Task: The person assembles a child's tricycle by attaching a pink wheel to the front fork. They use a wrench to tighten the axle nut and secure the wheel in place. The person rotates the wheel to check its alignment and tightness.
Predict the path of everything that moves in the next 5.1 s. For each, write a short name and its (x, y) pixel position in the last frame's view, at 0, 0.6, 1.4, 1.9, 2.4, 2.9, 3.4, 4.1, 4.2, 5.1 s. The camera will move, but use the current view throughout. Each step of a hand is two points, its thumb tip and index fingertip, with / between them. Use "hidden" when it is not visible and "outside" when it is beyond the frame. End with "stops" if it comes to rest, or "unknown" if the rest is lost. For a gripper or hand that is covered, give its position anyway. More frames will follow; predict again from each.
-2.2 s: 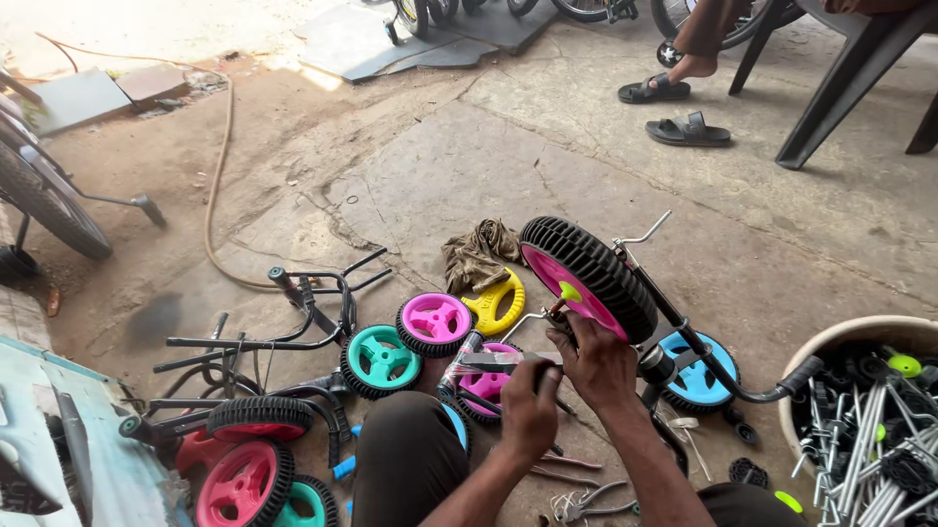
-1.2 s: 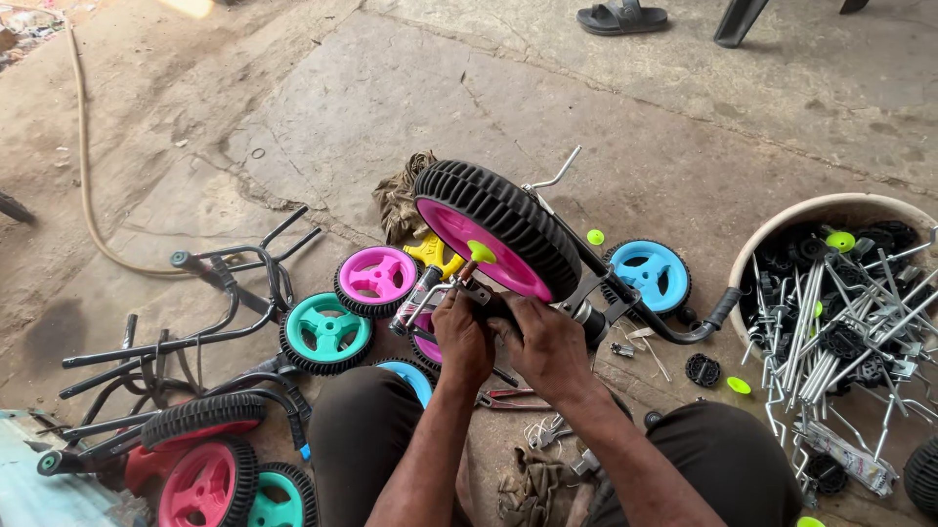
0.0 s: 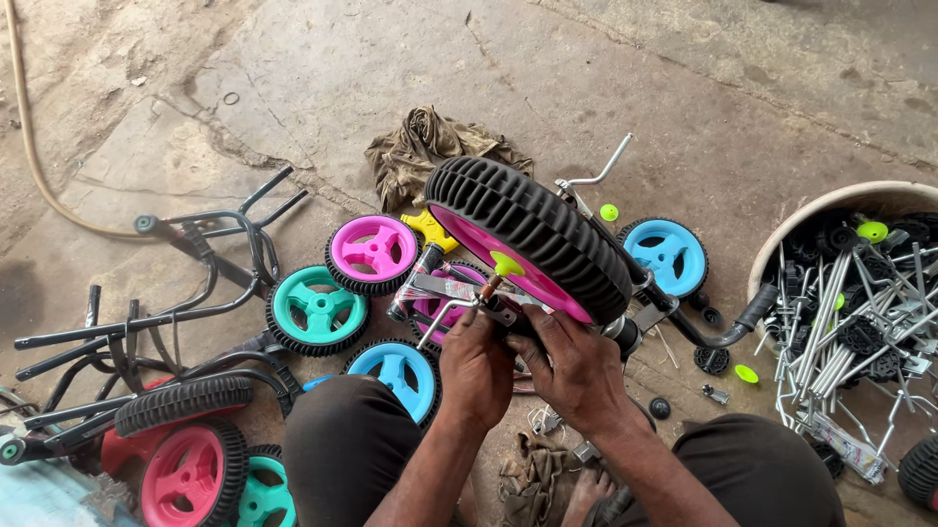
left hand: (482, 309)/(497, 289) (501, 305)/(517, 300) (479, 313)/(508, 293) (481, 307)/(516, 286) (474, 300)/(505, 281) (483, 301)/(514, 294) (478, 302)/(504, 285) (487, 303)/(505, 280) stops
right hand: (513, 341)/(527, 307) (515, 331)/(537, 299) (501, 325)/(517, 318) (508, 324)/(528, 316) (502, 319)/(517, 312) (505, 318)/(515, 312) (501, 321)/(516, 309) (504, 325)/(515, 328) (507, 325)/(516, 324) (503, 335)/(514, 330)

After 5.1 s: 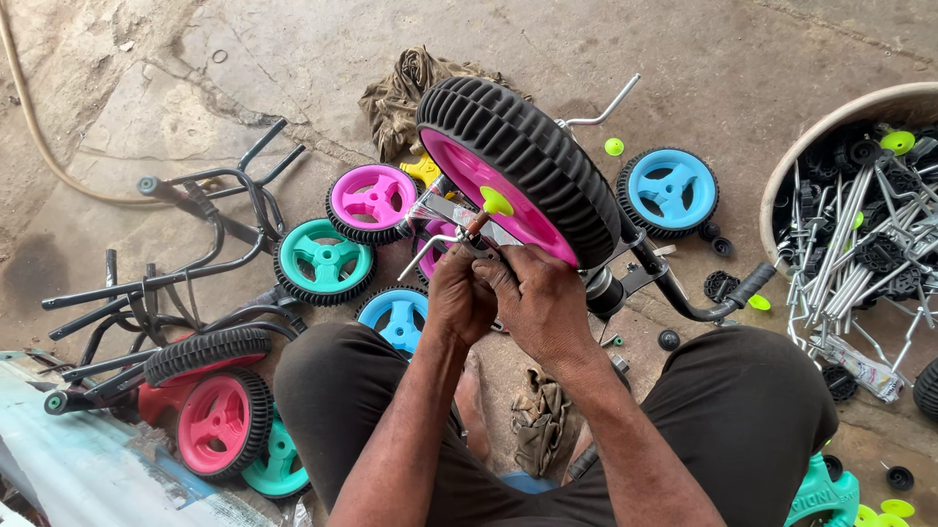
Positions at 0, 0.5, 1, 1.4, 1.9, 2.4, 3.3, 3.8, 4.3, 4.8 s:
tricycle fork and handlebar with pink wheel: (525, 192) (522, 195) (528, 191) (522, 194) (526, 200) (523, 181) (597, 149) (597, 163) (596, 176) (596, 188)
teal plastic tricycle backrest: (822, 495) (822, 495) (822, 495) (822, 495) (822, 495) (822, 495) (822, 495) outside (814, 526) (824, 473)
left hand: (475, 243)/(484, 219) (466, 243)/(481, 225) (474, 248)/(485, 217) (478, 249)/(485, 218) (474, 254)/(487, 224) (480, 244)/(502, 229) (554, 201)/(558, 181) unknown
right hand: (479, 265)/(494, 261) (478, 265)/(499, 264) (482, 263)/(499, 265) (478, 266)/(497, 260) (482, 270)/(502, 269) (491, 268)/(500, 251) outside outside outside outside

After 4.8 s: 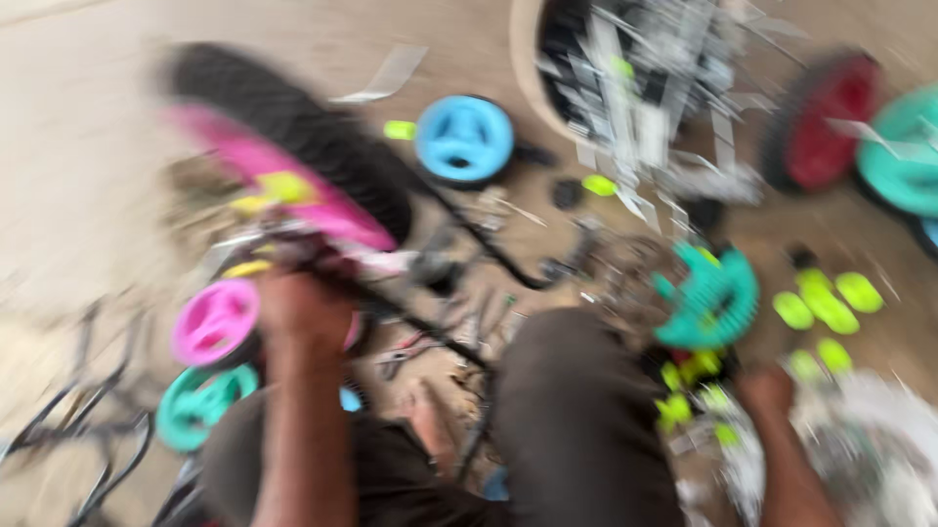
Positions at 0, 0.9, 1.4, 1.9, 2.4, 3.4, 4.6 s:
tricycle fork and handlebar with pink wheel: (308, 168) (264, 172) (261, 161) (244, 162) (256, 155) (267, 157) (289, 164)
thin bent metal rod: hidden hidden hidden hidden hidden (317, 278) (338, 239)
left hand: (292, 239)/(295, 241) (225, 241)/(235, 200) (208, 229)/(235, 193) (206, 242)/(230, 200) (224, 233)/(246, 191) (231, 236)/(253, 192) (244, 237)/(277, 215)
right hand: (731, 359)/(741, 362) (582, 141)/(585, 152) (478, 215)/(489, 218) (512, 116)/(517, 112) (405, 320)/(398, 281) (336, 308)/(324, 276) (358, 235)/(340, 230)

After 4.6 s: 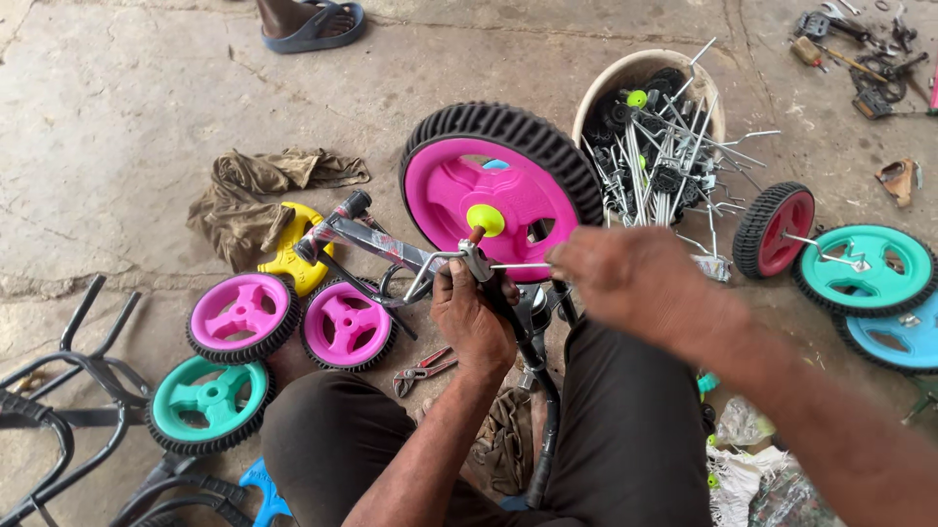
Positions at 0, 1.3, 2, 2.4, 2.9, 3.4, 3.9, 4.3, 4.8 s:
tricycle fork and handlebar with pink wheel: (498, 208) (503, 217) (512, 221) (497, 217) (478, 220) (482, 214) (467, 224) (461, 227) (451, 236)
thin bent metal rod: (550, 265) (593, 268) (591, 294) (615, 274) (634, 247) hidden hidden hidden hidden
left hand: (449, 258)/(472, 245) (462, 281)/(475, 267) (469, 290)/(487, 278) (456, 285)/(469, 272) (437, 284)/(440, 254) (435, 278)/(439, 251) (431, 286)/(429, 262) (429, 291)/(431, 264) (419, 295)/(423, 276)
right hand: (571, 263)/(550, 258) (606, 258)/(591, 250) (604, 287)/(587, 283) (658, 270)/(648, 273) (579, 242)/(578, 239) (502, 295)/(498, 264) (467, 288)/(483, 304) (466, 288)/(477, 294) (457, 295)/(470, 299)

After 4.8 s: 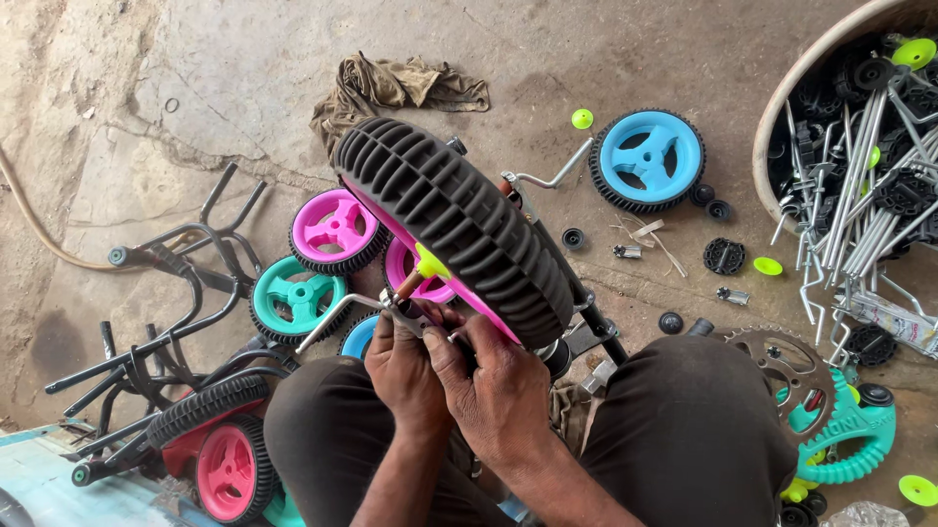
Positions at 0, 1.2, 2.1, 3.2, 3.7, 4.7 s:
tricycle fork and handlebar with pink wheel: (462, 249) (475, 223) (471, 233) (473, 223) (475, 227) (477, 171)
left hand: (401, 311)/(419, 285) (457, 309)/(440, 260) (410, 310)/(420, 262) (413, 300)/(430, 277) (415, 296)/(426, 257) (482, 249)/(482, 255)
right hand: (430, 336)/(454, 337) (468, 325)/(459, 306) (450, 336)/(455, 328) (453, 328)/(460, 322) (454, 333)/(457, 310) (610, 318)/(593, 310)

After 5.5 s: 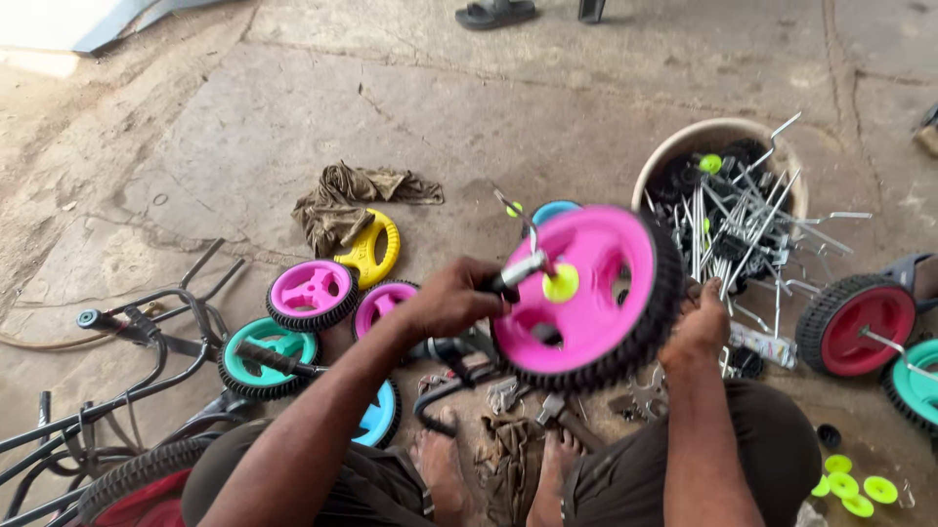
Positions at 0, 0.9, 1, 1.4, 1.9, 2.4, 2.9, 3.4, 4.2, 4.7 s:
tricycle fork and handlebar with pink wheel: (575, 300) (531, 292) (533, 328) (547, 351) (551, 346) (547, 334) (545, 332) (553, 333) (557, 329) (575, 336)
left hand: (504, 309)/(509, 304) (484, 259)/(488, 253) (494, 286)/(493, 279) (509, 303)/(501, 292) (513, 305)/(533, 267) (515, 295)/(530, 273) (513, 289)/(525, 269) (513, 285)/(528, 260) (527, 289)/(544, 265) (534, 291)/(546, 271)
right hand: (697, 283)/(675, 282) (574, 224)/(569, 227) (547, 249)/(544, 259) (558, 290)/(556, 300) (566, 294)/(569, 297) (571, 289)/(576, 295) (569, 290)/(569, 300) (573, 286)/(573, 306) (571, 280)/(564, 290) (590, 279)/(590, 298)

